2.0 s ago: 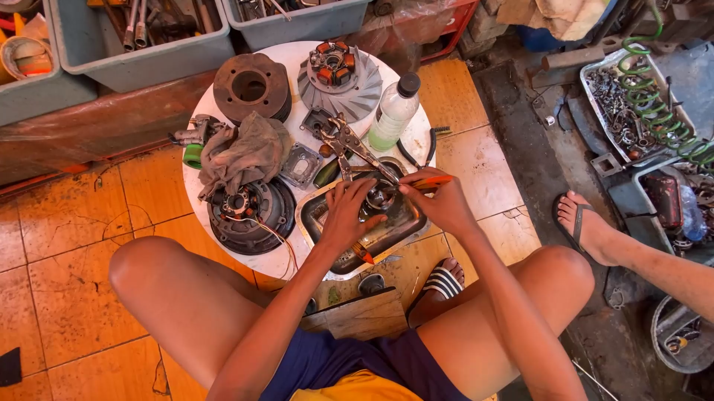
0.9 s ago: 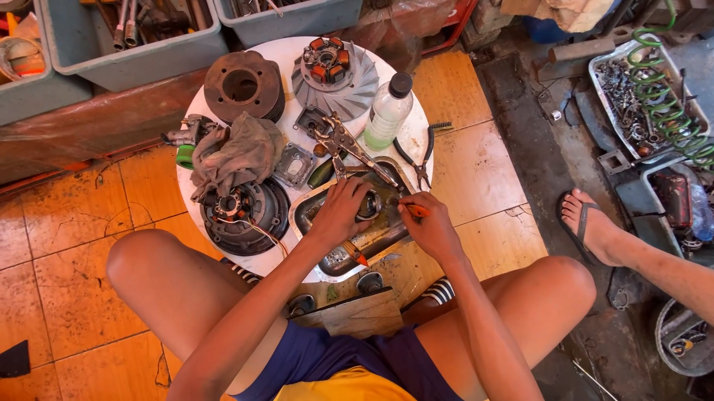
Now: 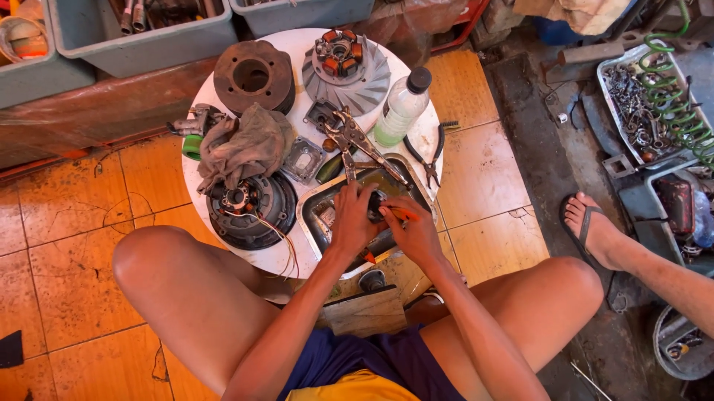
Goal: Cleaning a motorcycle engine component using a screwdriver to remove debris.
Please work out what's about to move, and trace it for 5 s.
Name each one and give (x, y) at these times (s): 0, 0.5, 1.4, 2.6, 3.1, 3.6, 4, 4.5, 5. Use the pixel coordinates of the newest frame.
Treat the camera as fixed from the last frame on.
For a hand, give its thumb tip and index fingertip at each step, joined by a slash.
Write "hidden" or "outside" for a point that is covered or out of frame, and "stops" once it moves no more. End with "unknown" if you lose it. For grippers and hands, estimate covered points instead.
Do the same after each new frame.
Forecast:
orange-handled cleaning brush: (397, 212) (403, 207) (386, 224) (395, 229) (406, 218) (406, 218) (406, 224) (404, 224) (405, 216)
left hand: (387, 221)/(376, 188) (380, 229)/(378, 187) (380, 227)/(374, 196) (379, 223)/(375, 212) (377, 210)/(369, 192) (376, 195)/(377, 186) (376, 197)/(375, 193) (379, 201)/(373, 207) (382, 205)/(375, 208)
right hand: (383, 208)/(381, 202) (386, 200)/(380, 199) (381, 220)/(378, 218) (378, 218)/(376, 210) (391, 208)/(387, 202) stops

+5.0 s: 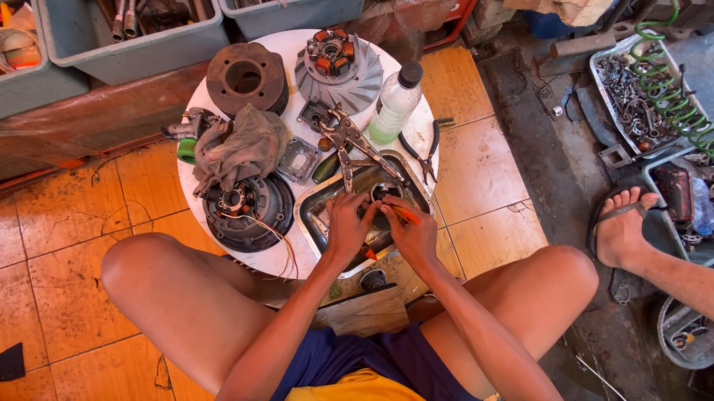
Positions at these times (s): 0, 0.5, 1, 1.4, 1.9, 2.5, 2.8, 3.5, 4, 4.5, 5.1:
orange-handled cleaning brush: (402, 211) (401, 210) (416, 204) (440, 192) (437, 206) (407, 206) (406, 209) (408, 208) (409, 205) (413, 205) (450, 195)
left hand: (378, 201)/(372, 205) (381, 204)/(373, 208) (377, 203)/(373, 208) (376, 204)/(370, 209) (380, 206)/(373, 209) (384, 211)/(374, 211) stops
right hand: (384, 206)/(385, 199) (384, 205)/(385, 198) (392, 198)/(392, 196) (429, 189)/(427, 196) (415, 199)/(410, 198) (396, 200)/(398, 199) (391, 203)/(396, 205) (394, 206)/(396, 206) (396, 204)/(399, 207) (401, 203)/(404, 204) (446, 184)/(429, 191)

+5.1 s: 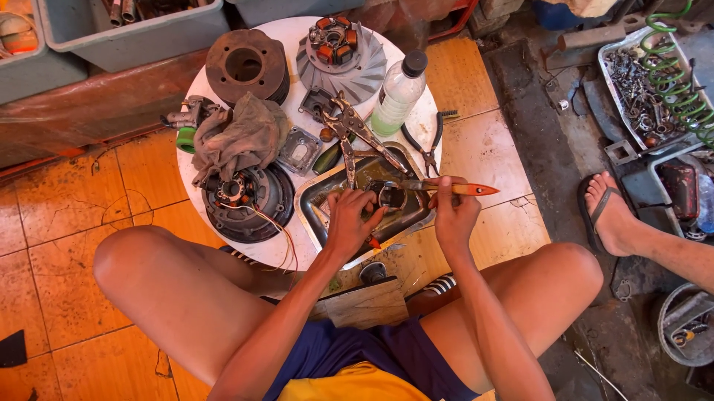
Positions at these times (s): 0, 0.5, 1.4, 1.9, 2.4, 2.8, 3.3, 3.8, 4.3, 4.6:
orange-handled cleaning brush: (452, 188) (448, 189) (406, 215) (432, 196) (432, 210) (392, 216) (396, 209) (402, 202) stops
round metal engine component: (390, 197) (390, 197) (382, 188) stops
left hand: (385, 208)/(375, 207) (385, 209)/(374, 206) (374, 195)/(369, 195) (372, 194)/(371, 201) (362, 189)/(364, 189) (360, 187)/(364, 189) (362, 188)/(364, 199) stops
right hand: (447, 177)/(430, 184) (435, 179)/(424, 187) (388, 203)/(385, 202) (418, 188)/(419, 191) (405, 193)/(403, 192) (376, 207)/(373, 205) (376, 199)/(375, 196) (379, 195)/(381, 189) (378, 194)/(379, 189) (383, 197)/(381, 194)

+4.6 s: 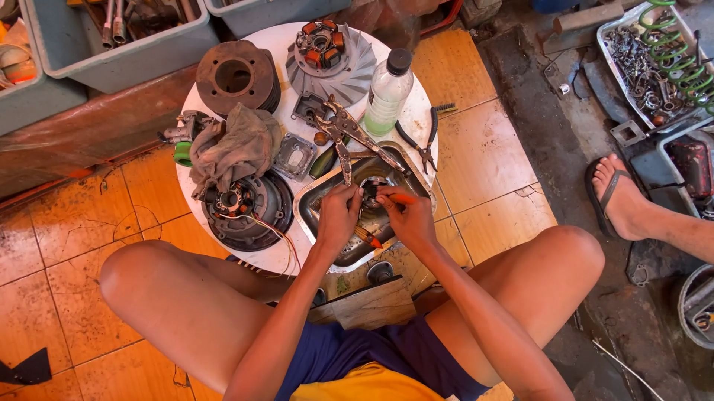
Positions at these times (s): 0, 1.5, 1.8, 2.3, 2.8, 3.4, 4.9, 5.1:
orange-handled cleaning brush: (395, 198) (402, 185) (407, 182) (395, 197) (393, 188) (388, 200) (390, 197) (392, 196)
left hand: (359, 189)/(363, 201) (363, 193)/(362, 208) (362, 194)/(361, 208) (364, 195)/(361, 211) (365, 199)/(363, 211) (367, 197)/(368, 201) (367, 200)/(366, 215) (365, 200)/(365, 217)
right hand: (379, 197)/(377, 194) (381, 186)/(387, 192) (391, 184)/(393, 186) (382, 191)/(384, 189) (378, 190)/(383, 189) (380, 202)/(371, 198) (378, 197)/(379, 195) (377, 193)/(377, 191)

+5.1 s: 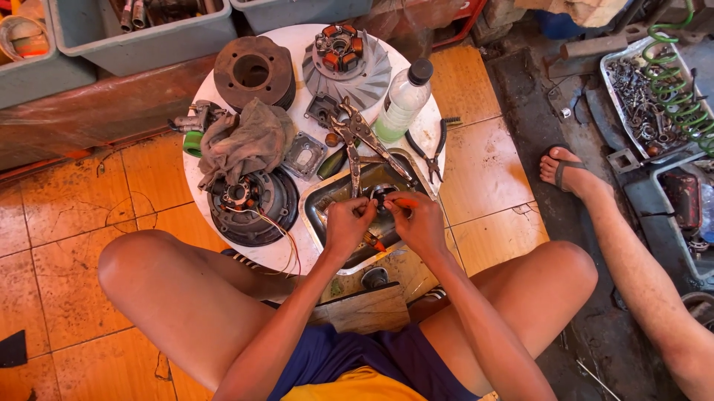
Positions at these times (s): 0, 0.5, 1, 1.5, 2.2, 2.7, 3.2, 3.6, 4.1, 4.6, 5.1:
orange-handled cleaning brush: (400, 203) (402, 204) (405, 197) (411, 194) (407, 203) (404, 225) (417, 197) (410, 202) stops
left hand: (373, 205)/(371, 221) (373, 203)/(374, 222) (380, 207)/(376, 223) (386, 209)/(384, 219) (387, 211)/(386, 218) (382, 204)/(381, 222) stops
right hand: (387, 198)/(386, 196) (388, 198)/(387, 196) (387, 194)/(401, 203) (398, 196)/(412, 208) (394, 199)/(396, 200) (401, 218)/(388, 211) (402, 196)/(415, 214) (396, 198)/(401, 196) (394, 200)/(397, 201) (396, 201)/(408, 209) (394, 202)/(394, 201)

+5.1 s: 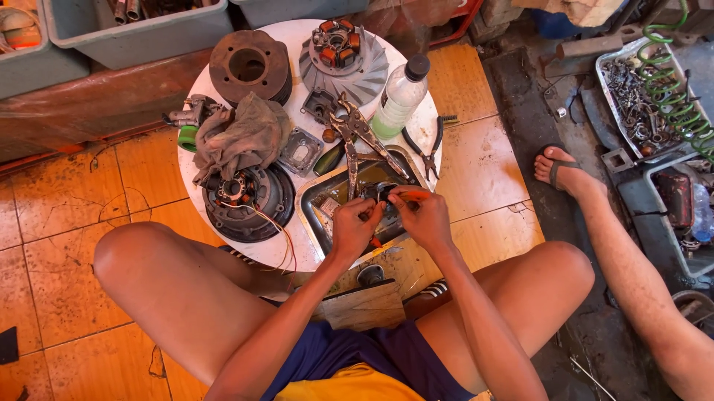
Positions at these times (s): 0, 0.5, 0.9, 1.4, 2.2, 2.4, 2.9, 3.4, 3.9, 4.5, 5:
orange-handled cleaning brush: (406, 195) (408, 205) (407, 195) (413, 190) (410, 198) (405, 199) (403, 205) (411, 204) (397, 217) (390, 219) (392, 212)
round metal engine component: (387, 196) (387, 195) (387, 196) (386, 196) (386, 195) (387, 196) (386, 198) (385, 199) (377, 195) (373, 192) (373, 191)
left hand: (380, 201)/(378, 221) (380, 200)/(378, 219) (383, 205)/(377, 225) (379, 202)/(378, 219) (378, 200)/(379, 214) (380, 203)/(380, 216) (377, 208)/(377, 207) (376, 207)/(373, 225) (365, 201)/(366, 198) (358, 194)/(362, 194) (359, 193)/(360, 190)
right hand: (391, 197)/(391, 196) (395, 195)/(398, 201) (393, 191)/(396, 188) (395, 190)/(410, 206) (395, 191)/(398, 192) (392, 196)/(392, 195) (384, 203)/(383, 199) (392, 201)/(390, 198) (378, 210)/(375, 204) stops

